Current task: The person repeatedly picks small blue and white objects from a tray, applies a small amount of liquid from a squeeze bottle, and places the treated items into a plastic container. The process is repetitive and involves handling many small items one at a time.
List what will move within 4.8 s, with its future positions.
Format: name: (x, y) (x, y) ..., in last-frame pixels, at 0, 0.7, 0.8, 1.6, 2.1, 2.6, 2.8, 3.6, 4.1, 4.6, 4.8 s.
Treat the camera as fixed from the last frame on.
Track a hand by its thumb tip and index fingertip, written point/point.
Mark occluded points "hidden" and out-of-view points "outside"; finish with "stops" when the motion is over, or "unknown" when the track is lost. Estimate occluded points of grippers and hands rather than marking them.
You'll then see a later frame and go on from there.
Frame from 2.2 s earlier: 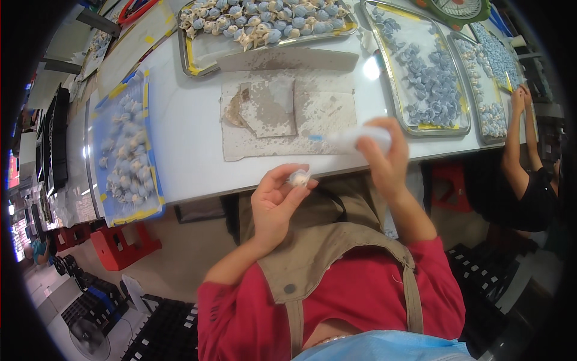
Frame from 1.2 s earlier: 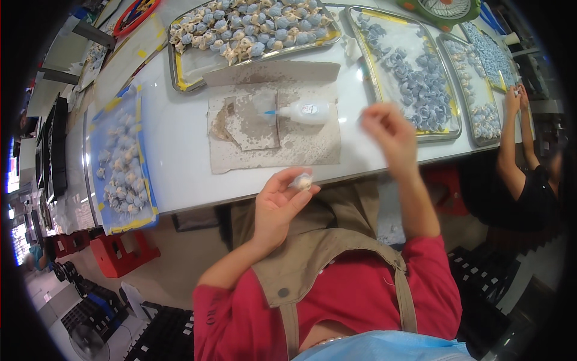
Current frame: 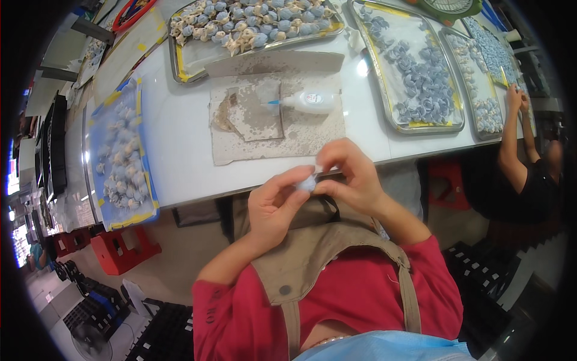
white squeeze bottle with blue tip: (308, 102) (308, 102) (308, 102) (308, 102) (308, 102) (310, 101) (308, 100) (316, 122) (353, 183) (340, 186) (348, 181)
small blue and cream figurine head: (306, 184) (310, 202) (307, 201) (303, 195) (107, 163) hidden hidden hidden hidden hidden hidden
small blue figurine hair piece: (309, 182) (313, 203) (310, 202) (305, 195) (107, 163) hidden hidden hidden hidden hidden hidden
small blue and cream figurine head: hidden hidden hidden hidden hidden (218, 33) (198, 29) (289, 177) stops
left hand: (306, 193)/(305, 170) (314, 213)/(315, 192) (311, 212)/(312, 190) (303, 207)/(303, 186) (113, 158)/(107, 151) (220, 31)/(214, 22) (207, 30)/(198, 22) (293, 188)/(286, 164) (297, 193)/(287, 168) (297, 193)/(286, 168) (294, 191)/(282, 168)
right hand: (319, 187)/(316, 162) (314, 210)/(297, 184) (310, 209)/(294, 183) (317, 197)/(293, 175) (331, 110)/(324, 92) (330, 103)/(328, 87) (323, 104)/(326, 82) (318, 134)/(327, 115) (347, 190)/(363, 167) (335, 192)/(353, 170) (341, 187)/(358, 167)

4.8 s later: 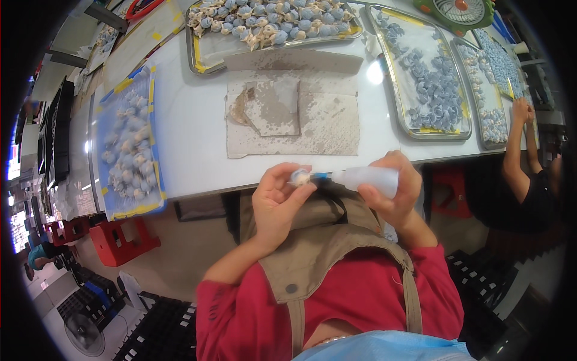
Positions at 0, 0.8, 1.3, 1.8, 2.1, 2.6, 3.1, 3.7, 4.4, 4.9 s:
white squeeze bottle with blue tip: (368, 180) (336, 111) (327, 101) stops
small blue and cream figurine head: (300, 177) (296, 176) (304, 172) (316, 167) (312, 174) (308, 178) (322, 189) (319, 200) (286, 172) hidden
small blue figurine hair piece: hidden hidden (416, 66) (332, 176) (315, 174) (310, 177) (324, 189) (320, 201) (288, 171) hidden
left hand: (308, 188)/(297, 165) (300, 186)/(292, 163) (307, 183)/(300, 159) (326, 188)/(316, 156) (317, 186)/(310, 159) (313, 188)/(311, 164) (322, 202)/(323, 177) (320, 212)/(323, 190) (268, 182)/(269, 162) (213, 38)/(221, 25)
right hand: (355, 187)/(373, 167) (341, 113)/(348, 106) (416, 67)/(414, 57) (346, 173)/(346, 166) (331, 184)/(330, 174) (326, 188)/(320, 178) (325, 204)/(306, 168) (326, 212)/(302, 180) (322, 170)/(307, 151) (343, 115)/(341, 93)

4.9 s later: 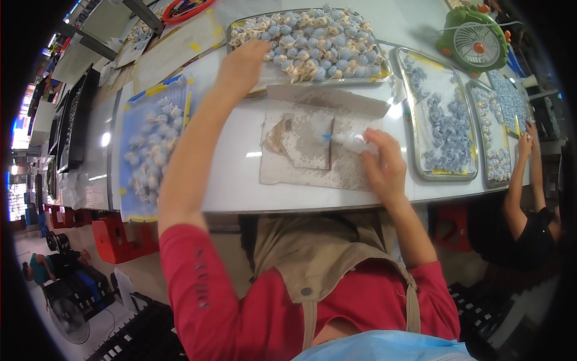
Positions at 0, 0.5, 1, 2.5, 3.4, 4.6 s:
white squeeze bottle with blue tip: (355, 143) (355, 146) (388, 203) (376, 170) (377, 188) (357, 138)
small blue and cream figurine head: hidden (273, 133) (323, 197) (318, 198) (320, 199) (325, 201)
left hand: (256, 61)/(265, 50) (276, 134)/(274, 114) (329, 206)/(323, 185) (324, 207)/(317, 187) (328, 208)/(320, 186) (324, 205)/(324, 191)
right hand: (368, 155)/(370, 136) (358, 156)/(365, 137) (378, 207)/(393, 193) (371, 171)/(381, 166) (369, 192)/(377, 181) (420, 148)/(422, 142)

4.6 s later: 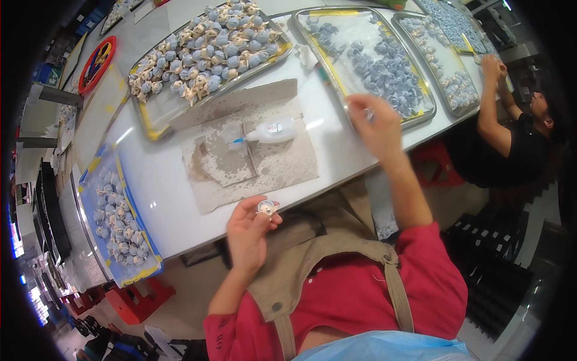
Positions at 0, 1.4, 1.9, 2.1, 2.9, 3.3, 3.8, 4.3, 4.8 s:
small blue and cream figurine head: (266, 208) (278, 207) (275, 211) (283, 217) (267, 227) (250, 219) (211, 204) hidden hidden
small blue figurine hair piece: (369, 115) (281, 205) (277, 210) (285, 217) (269, 227) (252, 219) (212, 203) hidden hidden
left hand: (266, 214)/(263, 198) (284, 216)/(276, 190) (283, 221)/(275, 198) (286, 226)/(279, 203) (269, 234)/(269, 215) (248, 233)/(250, 206) (209, 213)/(196, 197) (155, 111)/(155, 103) (135, 119)/(132, 107)
right hand: (352, 110)/(352, 102) (299, 211)/(288, 205) (297, 213)/(293, 207) (295, 219)/(279, 188) (271, 235)/(245, 214) (260, 223)/(232, 203) (269, 194)/(250, 179) (285, 142)/(278, 124) (284, 145)/(283, 119)

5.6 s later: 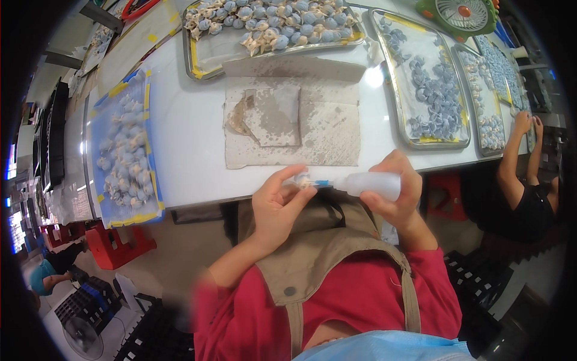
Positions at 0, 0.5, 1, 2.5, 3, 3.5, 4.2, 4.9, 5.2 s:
white squeeze bottle with blue tip: (370, 185) (361, 192) (366, 188) (331, 124) stops
small blue and cream figurine head: (302, 180) (302, 185) (303, 185) (304, 181) (304, 184) (306, 183) (306, 182) (316, 191) (314, 186)
small blue figurine hair piece: hidden hidden hidden hidden hidden hidden (421, 122) (318, 190) (317, 186)
left hand: (312, 191)/(304, 167) (310, 196)/(304, 172) (312, 195)/(303, 173) (309, 191)/(302, 168) (310, 194)/(302, 174) (314, 195)/(306, 174) (312, 193)/(307, 172) (318, 197)/(316, 171) (316, 194)/(315, 168)
right hand: (358, 194)/(376, 170) (346, 197)/(367, 179) (352, 192)/(372, 177) (410, 90)/(412, 79) (412, 96)/(412, 91) (406, 107)/(407, 102) (406, 119)/(413, 105) (324, 202)/(319, 183) (328, 195)/(331, 186)

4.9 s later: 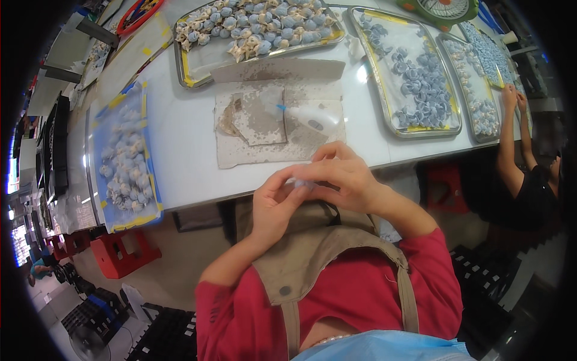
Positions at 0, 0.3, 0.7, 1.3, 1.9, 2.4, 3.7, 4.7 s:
left hand: (305, 190)/(303, 166) (303, 187)/(301, 162) (304, 189)/(298, 164) (303, 188)/(301, 165) (305, 202)/(302, 172) (304, 200)/(303, 180) (304, 206)/(305, 183) (161, 133)/(151, 120)
right hand: (311, 194)/(303, 175) (316, 188)/(315, 178) (318, 185)/(317, 179) (318, 185)/(317, 179) (310, 196)/(298, 159) (312, 195)/(295, 171) (309, 201)/(287, 173) (324, 146)/(316, 130)

